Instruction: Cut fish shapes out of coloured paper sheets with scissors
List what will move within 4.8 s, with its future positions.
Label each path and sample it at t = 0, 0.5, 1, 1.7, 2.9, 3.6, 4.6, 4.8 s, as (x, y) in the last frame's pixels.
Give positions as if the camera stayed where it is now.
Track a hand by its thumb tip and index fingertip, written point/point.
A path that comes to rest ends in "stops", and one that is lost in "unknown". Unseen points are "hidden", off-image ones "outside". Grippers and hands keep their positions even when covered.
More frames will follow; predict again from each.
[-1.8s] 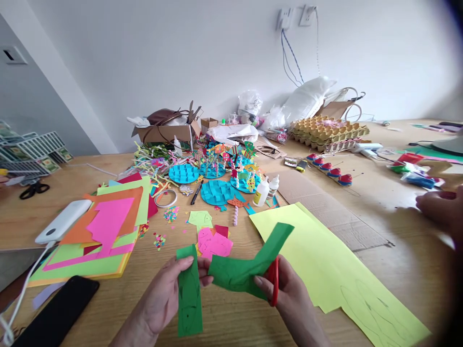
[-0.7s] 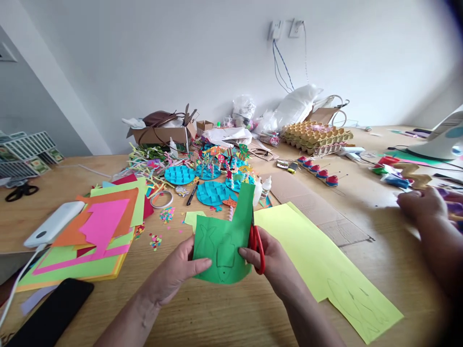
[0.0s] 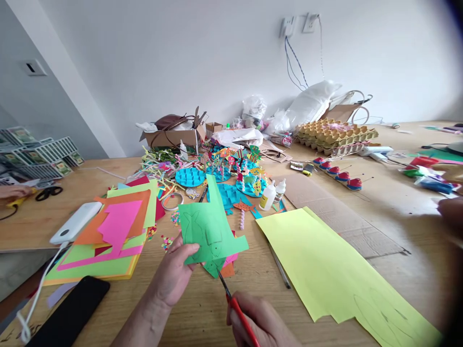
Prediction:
red-handled scissors: (234, 305) (230, 294) (229, 292) (227, 291) (231, 291) (229, 293) (234, 293) (235, 294)
irregular green paper sheet with long tab: (211, 229) (211, 228) (210, 231) (211, 231) (217, 240) (216, 241) (222, 246) (223, 247)
left hand: (202, 243)/(202, 224) (208, 244)/(208, 230) (208, 246)/(208, 227) (208, 246)/(207, 231) (214, 258)/(219, 240) (211, 250)/(214, 235) (218, 256)/(223, 241) (219, 256)/(224, 241)
right hand: (227, 304)/(236, 333) (221, 290)/(226, 317) (220, 287)/(224, 310) (221, 287)/(227, 312) (225, 282)/(225, 311) (223, 286)/(227, 317) stops

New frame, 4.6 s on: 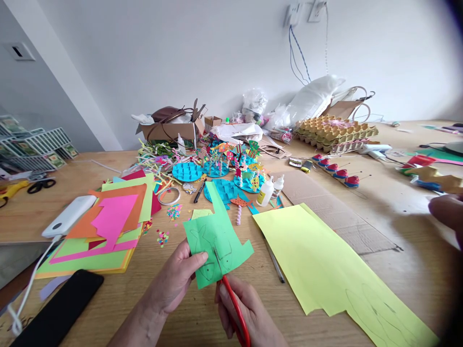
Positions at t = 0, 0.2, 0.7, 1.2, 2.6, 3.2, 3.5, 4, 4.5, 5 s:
red-handled scissors: (229, 288) (229, 289) (227, 289) (228, 291) (232, 298) (231, 292) (228, 291) (229, 288) (232, 288) (234, 284)
irregular green paper sheet with long tab: (218, 242) (218, 242) (214, 245) (216, 245) (222, 250) (224, 249) (220, 250) (223, 249) (227, 249) (231, 247)
left hand: (213, 252)/(219, 236) (214, 252)/(219, 237) (211, 250)/(216, 235) (211, 254)/(217, 244) (212, 255)/(217, 238) (216, 256)/(222, 242) (215, 258)/(220, 239) (219, 261)/(226, 247) (226, 267)/(235, 255) (229, 272)/(236, 269)
right hand: (218, 279)/(220, 307) (220, 282)/(219, 308) (218, 284)/(219, 310) (218, 283)/(214, 308) (227, 284)/(223, 315) (221, 279)/(220, 311) (218, 278)/(220, 307) (222, 277)/(219, 305) (222, 271)/(221, 299) (223, 270)/(225, 299)

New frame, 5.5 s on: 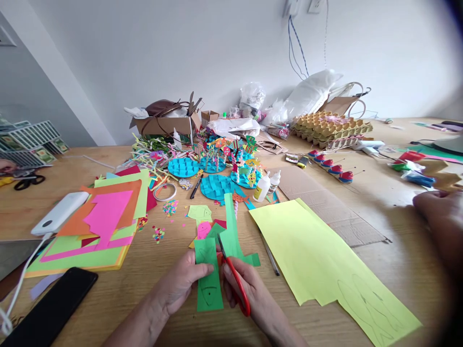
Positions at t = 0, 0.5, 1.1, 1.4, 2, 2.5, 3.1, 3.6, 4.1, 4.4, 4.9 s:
red-handled scissors: (231, 273) (249, 245) (244, 249) (248, 250) (287, 261) (270, 263) (251, 267) (245, 250) (238, 251) (240, 248) (254, 253)
irregular green paper sheet with long tab: (231, 241) (230, 239) (230, 239) (234, 233) (270, 236) (248, 241) (215, 254) (221, 258) (206, 244) (212, 240) (201, 220)
green paper strip with fish outline: (208, 275) (207, 251) (209, 243) (213, 238) (209, 248) (208, 243) hidden hidden hidden hidden hidden
left hand: (217, 267)/(226, 252) (211, 251)/(215, 229) (206, 243)/(213, 223) (214, 248)/(216, 234) (203, 251)/(207, 237) (196, 257)/(206, 241) (210, 249)/(215, 232) (217, 256)/(224, 239) (205, 237)/(207, 228) (209, 250)/(211, 245) (209, 243)/(206, 244)
right hand: (222, 261)/(226, 286) (255, 255)/(251, 249) (252, 259)/(246, 251) (253, 257)/(248, 253) (272, 262)/(278, 261) (254, 273)/(262, 269) (232, 268)/(240, 271) (226, 259)/(233, 250) (230, 267)/(230, 257) (232, 258)/(234, 253) (237, 248)/(238, 246)

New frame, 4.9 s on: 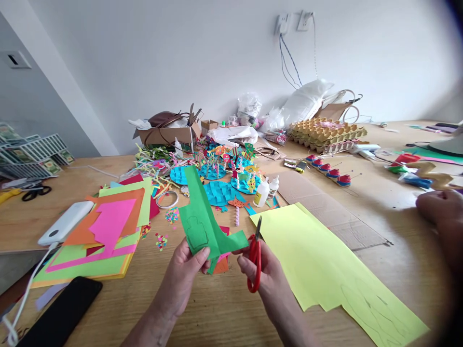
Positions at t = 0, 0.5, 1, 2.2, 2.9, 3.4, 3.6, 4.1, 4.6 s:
red-handled scissors: (255, 256) (257, 238) (229, 285) (231, 288) stops
irregular green paper sheet with long tab: (203, 226) (203, 229) (192, 223) (199, 226) stops
left hand: (211, 247)/(208, 249) (214, 255)/(210, 265) (207, 238)/(205, 238) (214, 241)/(210, 239) stops
right hand: (238, 252)/(240, 250) (237, 236)/(245, 236) (218, 279)/(224, 303) (223, 274)/(227, 302) stops

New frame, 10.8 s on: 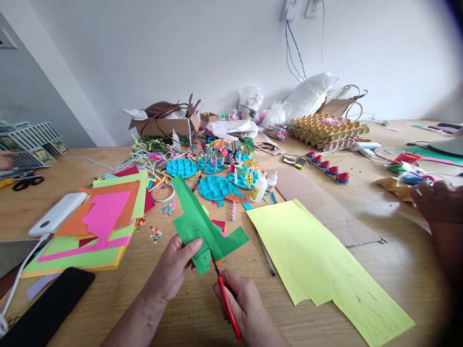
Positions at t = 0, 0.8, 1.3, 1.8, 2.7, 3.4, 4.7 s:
red-handled scissors: (223, 287) (231, 288) (232, 288) (232, 288) (232, 288) (230, 288) (227, 290)
left hand: (204, 240)/(205, 242) (217, 245)/(215, 245) (219, 247)/(213, 246) (220, 247)/(212, 252) (219, 247)/(212, 255) (216, 247)/(211, 257) (213, 245)/(218, 239)
right hand: (215, 282)/(223, 303) (224, 276)/(218, 300) (225, 274)/(218, 295) (224, 274)/(219, 296) (223, 275)/(212, 293) (221, 277)/(219, 300) (219, 281)/(227, 308)

